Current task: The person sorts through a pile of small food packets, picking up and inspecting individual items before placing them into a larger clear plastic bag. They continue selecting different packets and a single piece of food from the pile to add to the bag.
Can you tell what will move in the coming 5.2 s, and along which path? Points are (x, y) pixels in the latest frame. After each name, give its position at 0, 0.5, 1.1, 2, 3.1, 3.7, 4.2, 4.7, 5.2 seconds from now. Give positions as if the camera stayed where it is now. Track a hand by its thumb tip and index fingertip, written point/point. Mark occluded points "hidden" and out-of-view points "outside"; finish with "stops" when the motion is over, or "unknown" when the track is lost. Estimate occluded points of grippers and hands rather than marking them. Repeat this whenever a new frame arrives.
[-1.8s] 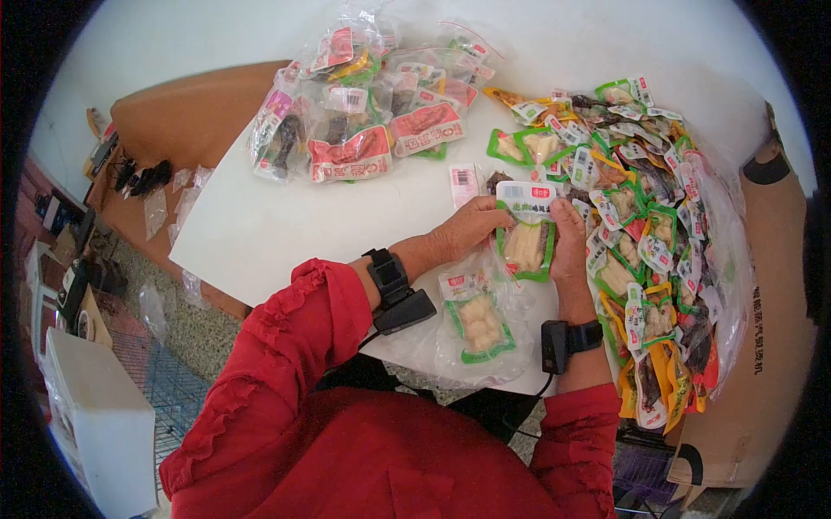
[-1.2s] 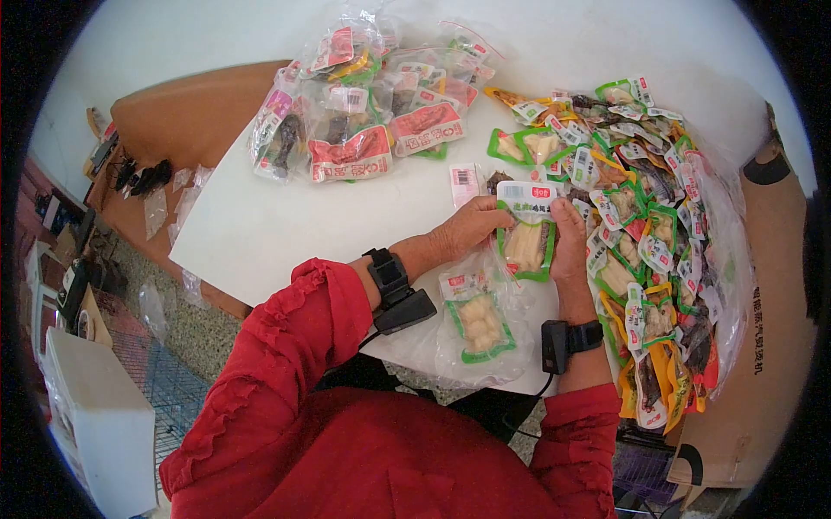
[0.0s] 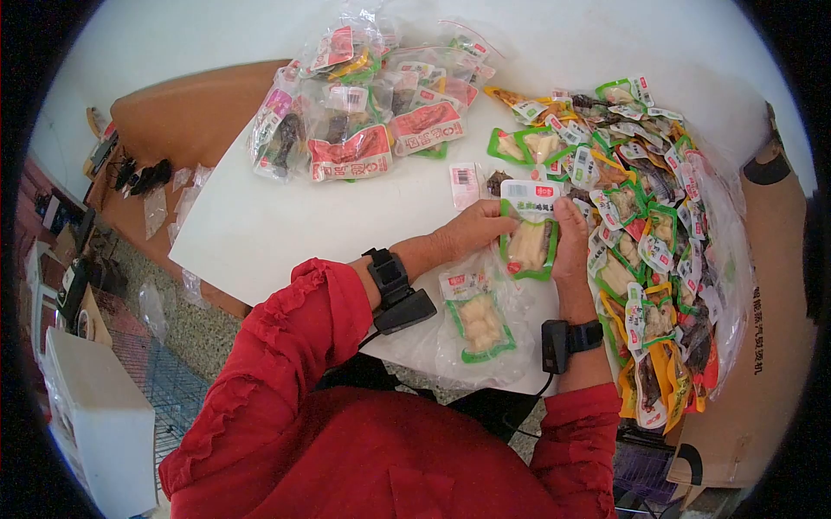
left hand: (518, 227)/(524, 227) (520, 224)/(524, 227) (521, 238)/(533, 221) (525, 247)/(534, 221) stops

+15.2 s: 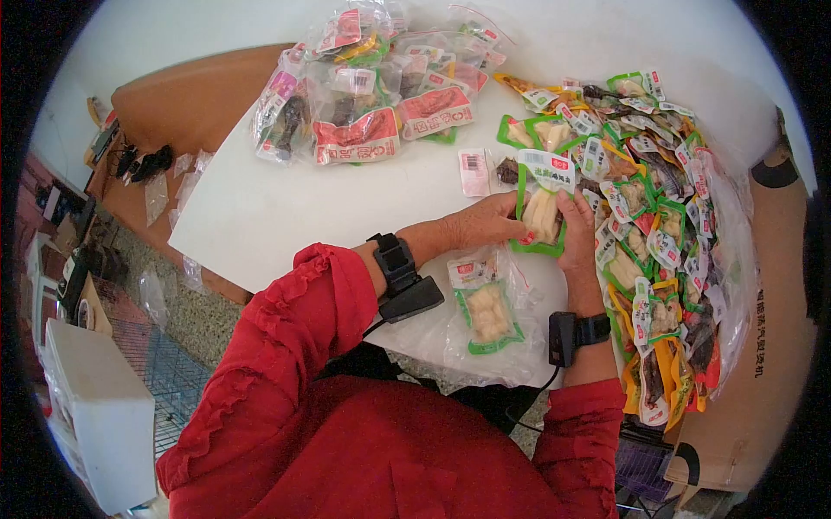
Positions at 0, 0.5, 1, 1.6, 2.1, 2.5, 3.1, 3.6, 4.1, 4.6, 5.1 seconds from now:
green-edged packet of pale food strips: (541, 204) (543, 203) (542, 204) (543, 210) (540, 220) (539, 226) (535, 225) (536, 210) (543, 193) (534, 209) (531, 223)
right hand: (561, 194)/(553, 182) (562, 193)/(553, 183) (562, 193)/(553, 183) (555, 214)/(559, 186) (557, 196)/(571, 168) (559, 194)/(560, 170) (552, 191)/(559, 173) (562, 190)/(558, 171) (550, 209)/(560, 179) (552, 195)/(537, 196) (545, 197)/(537, 191)

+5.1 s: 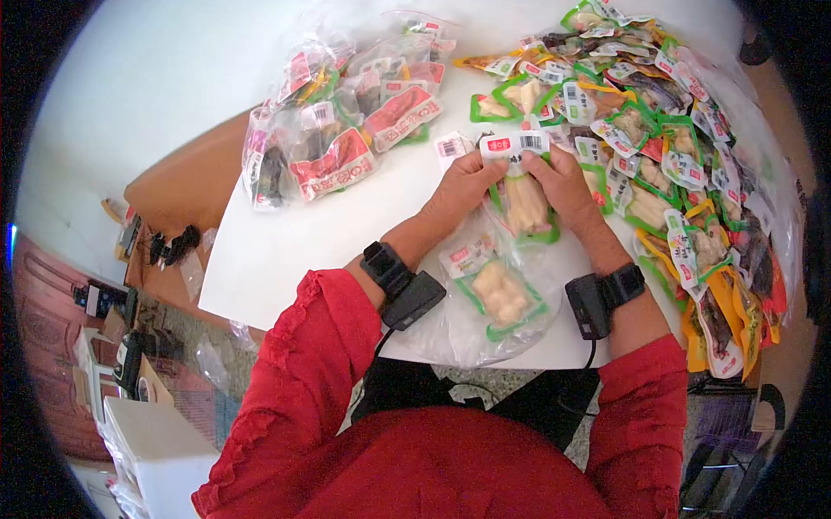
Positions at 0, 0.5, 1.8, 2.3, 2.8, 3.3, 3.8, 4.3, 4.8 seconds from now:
right hand: (525, 156)/(518, 153) (525, 156)/(526, 149) (526, 155)/(529, 142) stops

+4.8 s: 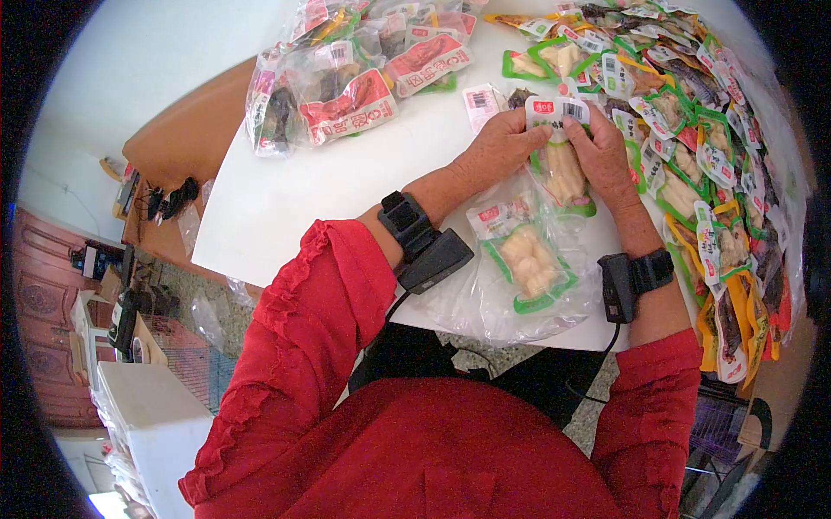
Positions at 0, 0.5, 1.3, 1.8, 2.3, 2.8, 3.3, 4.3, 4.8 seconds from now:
green-edged packet of pale food strips: (561, 156) (561, 156) (562, 157) (561, 157) (562, 157) (569, 153) (602, 98) (505, 275) (505, 275)
clear plastic bag with a green packet: (526, 258) (526, 258) (526, 258) (526, 258) (526, 258) (526, 258) (534, 248) (522, 230) (528, 230)
left hand: (549, 134)/(555, 129) (550, 133)/(555, 133) (551, 133)/(556, 131) (551, 132)/(556, 130) (551, 133)/(556, 131) (537, 113)/(544, 117) (573, 139)/(572, 115) (567, 105)/(532, 100) (553, 108)/(540, 123)
right hand: (567, 118)/(569, 105) (566, 120)/(568, 105) (567, 120)/(570, 104) (567, 120)/(570, 104) (566, 119)/(570, 106) (577, 115)/(580, 91) (628, 102)/(632, 80) (552, 206)/(530, 188) (558, 164)/(544, 159)

